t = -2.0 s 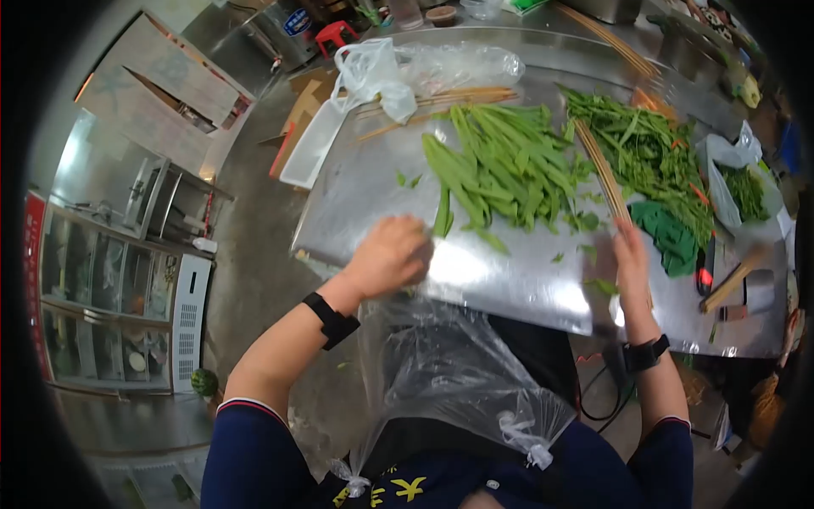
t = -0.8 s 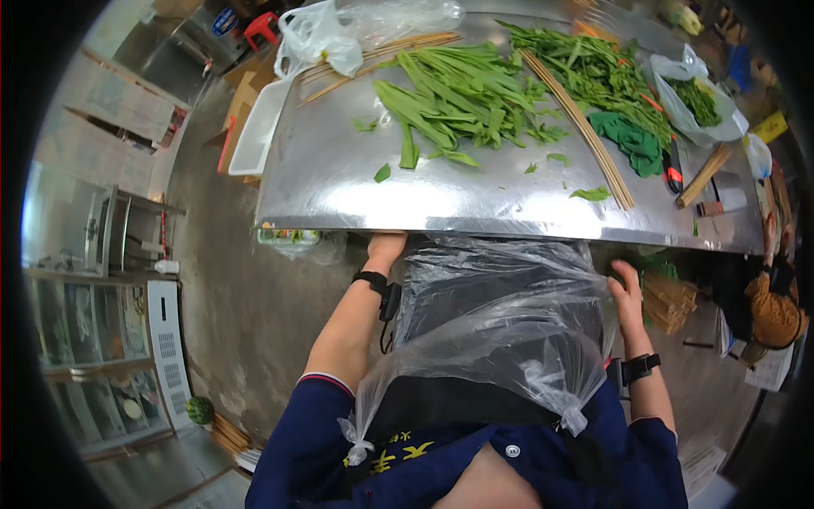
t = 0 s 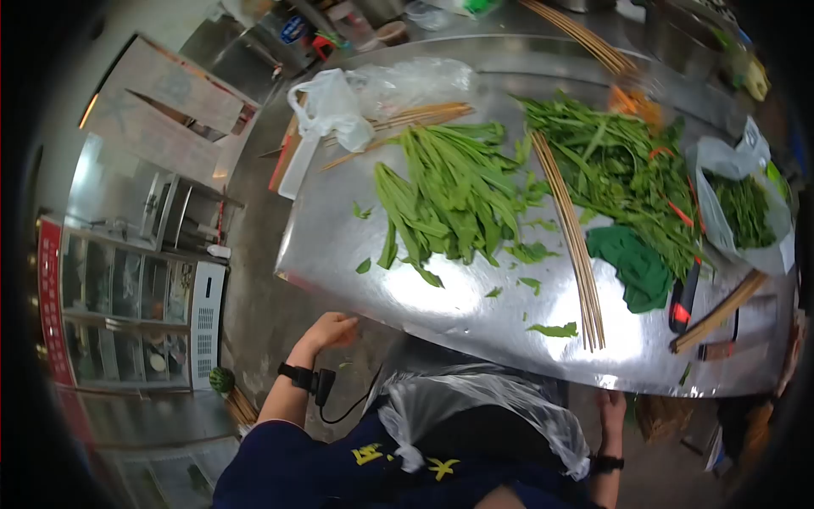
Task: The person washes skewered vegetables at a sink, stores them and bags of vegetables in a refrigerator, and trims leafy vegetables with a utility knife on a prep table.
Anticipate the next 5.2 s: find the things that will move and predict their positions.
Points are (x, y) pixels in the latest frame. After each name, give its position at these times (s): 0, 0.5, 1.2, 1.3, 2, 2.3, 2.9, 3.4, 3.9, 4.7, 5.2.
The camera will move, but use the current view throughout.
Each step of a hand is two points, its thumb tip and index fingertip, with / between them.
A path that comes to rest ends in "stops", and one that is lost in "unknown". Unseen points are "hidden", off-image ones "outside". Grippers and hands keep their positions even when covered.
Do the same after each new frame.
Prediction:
red and black utility knife: (684, 295) (684, 295) (711, 319) (693, 359) (435, 216) (440, 219) (495, 192) (453, 211) (447, 215) (452, 279) (460, 279)
long-leaf green lettuce head: (402, 214) (399, 214) (326, 241) (335, 247) (396, 295) (403, 300) (402, 295) (418, 305) (404, 292) (400, 305) (398, 310)
left hand: (354, 310)/(353, 323) (388, 161)/(384, 171) (267, 197)/(281, 183) (279, 205)/(292, 186) (367, 232)/(402, 229) (384, 245)/(412, 247) (382, 240)/(410, 236) (401, 256)/(429, 247) (403, 259)/(415, 244) (405, 270)/(427, 256) (414, 279)/(432, 266)
right hand: (602, 387)/(603, 381) (641, 400)/(638, 406) (730, 314)/(713, 310) (710, 358)/(697, 346) (390, 248)/(409, 231) (405, 245)/(419, 230) (470, 208)/(484, 182) (419, 231)/(431, 213) (410, 238)/(424, 211) (441, 294)/(440, 269) (455, 289)/(453, 271)

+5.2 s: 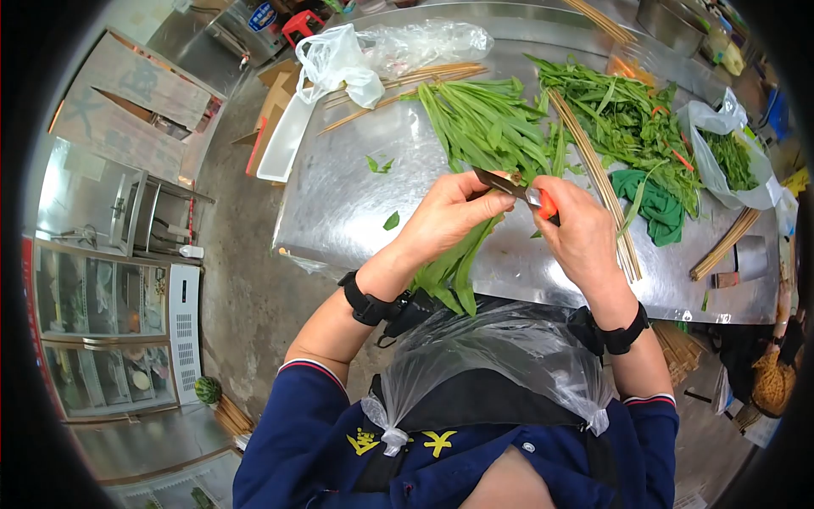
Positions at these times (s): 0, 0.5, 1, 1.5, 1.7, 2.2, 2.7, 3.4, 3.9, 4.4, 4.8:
red and black utility knife: (539, 201) (572, 161) (596, 146) (569, 150) (519, 147) (537, 148) (526, 154) (510, 168) (598, 134) (530, 144) (524, 150)
long-leaf green lettuce head: (460, 251) (481, 240) (470, 225) (465, 215) (474, 220) (479, 237) (469, 231) (458, 236) (433, 221) (480, 236) (461, 237)
left hand: (510, 194)/(517, 185) (501, 191)/(525, 174) (457, 158)/(478, 145) (459, 140)/(472, 125) (480, 136)/(500, 128) (487, 173)/(497, 145) (480, 161)/(497, 145) (457, 146)/(470, 136) (435, 145)/(455, 137) (486, 155)/(504, 149) (494, 178)/(496, 157)
right hand: (539, 209)/(542, 186) (538, 175)/(547, 149) (570, 153)/(572, 132) (542, 162)/(550, 140) (487, 168)/(500, 142) (503, 163)/(509, 139) (492, 172)/(498, 145) (481, 193)/(488, 165) (582, 152)/(582, 125) (505, 159)/(510, 145) (517, 164)/(517, 146)

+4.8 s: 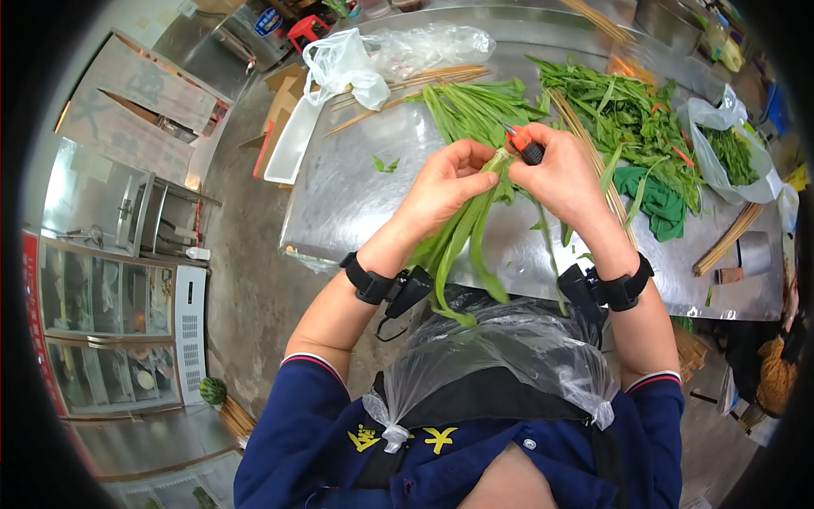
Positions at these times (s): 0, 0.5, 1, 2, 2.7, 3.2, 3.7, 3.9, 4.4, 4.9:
red and black utility knife: (524, 145) (523, 147) (525, 166) (561, 164) (556, 162) (539, 171) (519, 190) (561, 160) (541, 198) (484, 224)
long-leaf green lettuce head: (464, 229) (443, 198) (366, 191) (446, 239) (445, 250) (447, 253) (444, 252) (441, 257) (395, 169) (426, 191)
left hand: (495, 172)/(497, 152) (487, 177)/(492, 146) (458, 189)/(456, 152) (468, 193)/(468, 172) (464, 186)/(482, 177) (463, 183)/(487, 193) (454, 183)/(487, 186) (455, 193)/(496, 194) (457, 221)/(474, 184) (447, 233)/(451, 229)
right hand: (517, 158)/(517, 141) (504, 158)/(510, 150) (500, 166)/(494, 152) (546, 178)/(553, 155) (544, 176)/(548, 154) (538, 177)/(540, 157) (524, 195)/(522, 173) (545, 171)/(549, 162) (516, 196)/(517, 192) (477, 236)/(483, 219)

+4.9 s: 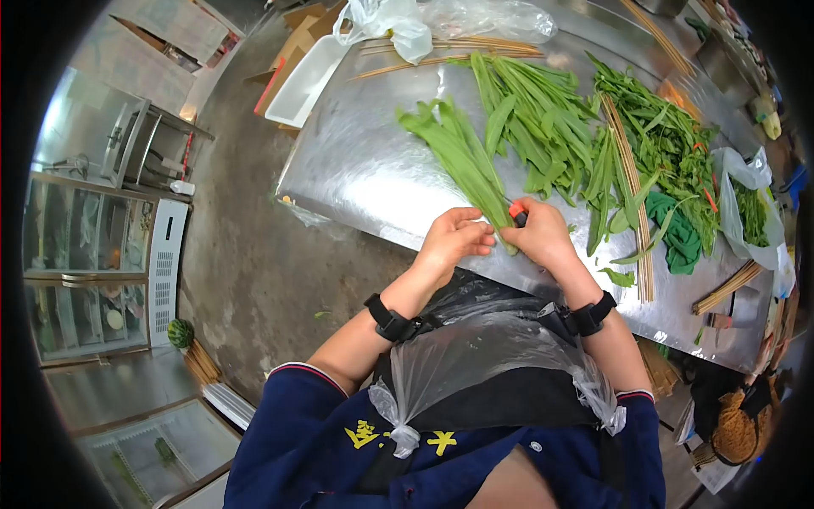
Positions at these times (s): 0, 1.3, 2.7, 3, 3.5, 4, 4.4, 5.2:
red and black utility knife: (519, 216) (536, 237) (533, 234) (532, 234) (534, 226) (530, 225) (527, 225) (541, 207)
long-leaf green lettuce head: (464, 165) (493, 174) (472, 182) (468, 183) (455, 178) (480, 168) (475, 170) (454, 180)
left hand: (481, 219)/(482, 213) (500, 226)/(500, 222) (493, 219)/(490, 215) (491, 219)/(493, 218) (483, 213)/(482, 208) (487, 224)/(490, 217) (487, 218)/(486, 215) (497, 248)/(495, 223)
right hand: (510, 227)/(519, 210) (513, 240)/(515, 230) (507, 235)/(512, 228) (507, 235)/(506, 227) (505, 230)/(508, 210) (501, 228)/(507, 216) (502, 228)/(504, 214) (522, 208)/(535, 182)

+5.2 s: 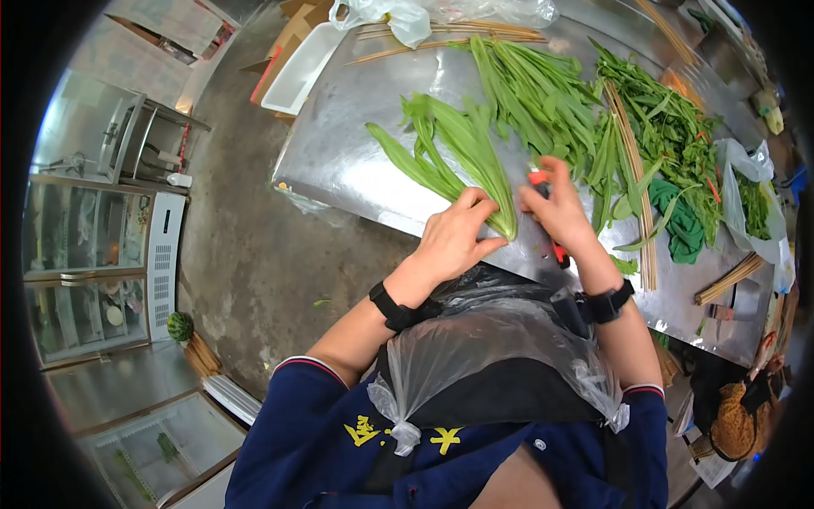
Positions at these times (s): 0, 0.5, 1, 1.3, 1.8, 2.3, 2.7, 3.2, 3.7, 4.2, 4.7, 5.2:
red and black utility knife: (543, 191) (544, 244) (535, 233) (543, 231) (558, 226) (557, 249) (542, 252) (530, 251) (583, 228) (542, 62) (588, 29) (719, 187)
long-leaf green lettuce head: (454, 163) (459, 159) (458, 160) (458, 160) (466, 178) (488, 174) (496, 184) (487, 183) (357, 104) (366, 113) stops
long-leaf green lettuce head: hidden hidden hidden hidden hidden hidden hidden hidden hidden (533, 94) (572, 77) (627, 192)
left hand: (498, 233)/(496, 207) (512, 225)/(509, 208) (513, 225)/(510, 208) (509, 224)/(502, 211) (486, 250)/(482, 234) (480, 217)/(478, 220) (490, 233)/(487, 221) (496, 237)/(497, 212) (397, 131)/(398, 118) (390, 159)/(369, 146) (396, 154)/(387, 143) (660, 94)/(673, 102)
right hand: (524, 192)/(537, 166) (551, 265)/(551, 242) (548, 259)/(547, 230) (556, 265)/(549, 231) (544, 241)/(564, 223) (535, 230)/(531, 217) (521, 245)/(519, 226) (505, 252)/(505, 231) (559, 218)/(562, 206) (535, 72)/(542, 59) (560, 30)/(562, 23) (695, 158)/(709, 147)

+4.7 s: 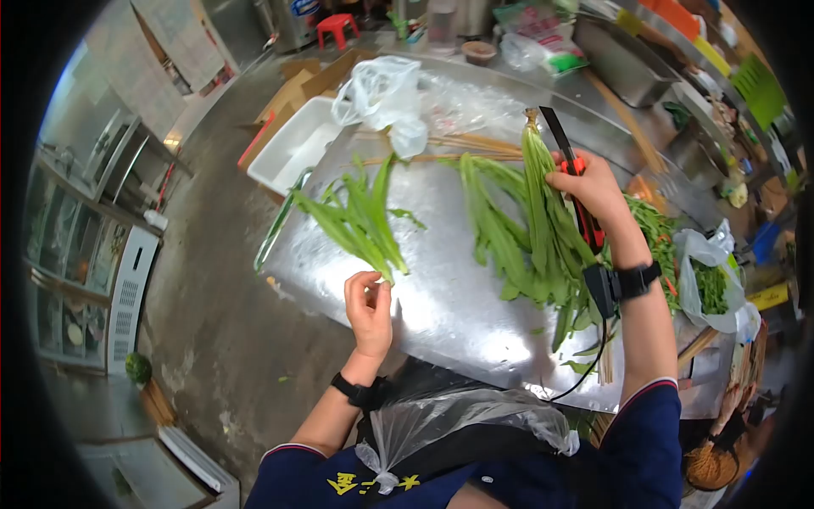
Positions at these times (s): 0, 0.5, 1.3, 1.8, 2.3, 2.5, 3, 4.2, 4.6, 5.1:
red and black utility knife: (575, 176) (663, 326) (664, 341) (638, 337) (627, 335) (625, 331) (625, 332) (665, 307) (730, 294) (631, 281)
long-leaf green lettuce head: (553, 223) (585, 348) (606, 374) (585, 374) (585, 367) (581, 366) (580, 365) (558, 352) (533, 321) (562, 348)
left hand: (390, 281)/(383, 269) (625, 278)/(636, 271) (657, 330)/(651, 331) (631, 340)/(634, 311) (620, 309)/(626, 298) (618, 317)/(621, 301) (617, 320)/(618, 297) (598, 311)/(599, 282) (553, 242)/(566, 235) (594, 291)/(598, 263)
right hand: (550, 178)/(553, 166) (646, 309)/(658, 300) (664, 326)/(672, 318) (641, 336)/(651, 325) (630, 336)/(639, 325) (628, 333)/(637, 322) (627, 332)/(634, 324) (644, 309)/(643, 298) (717, 281)/(721, 263) (610, 284)/(616, 265)

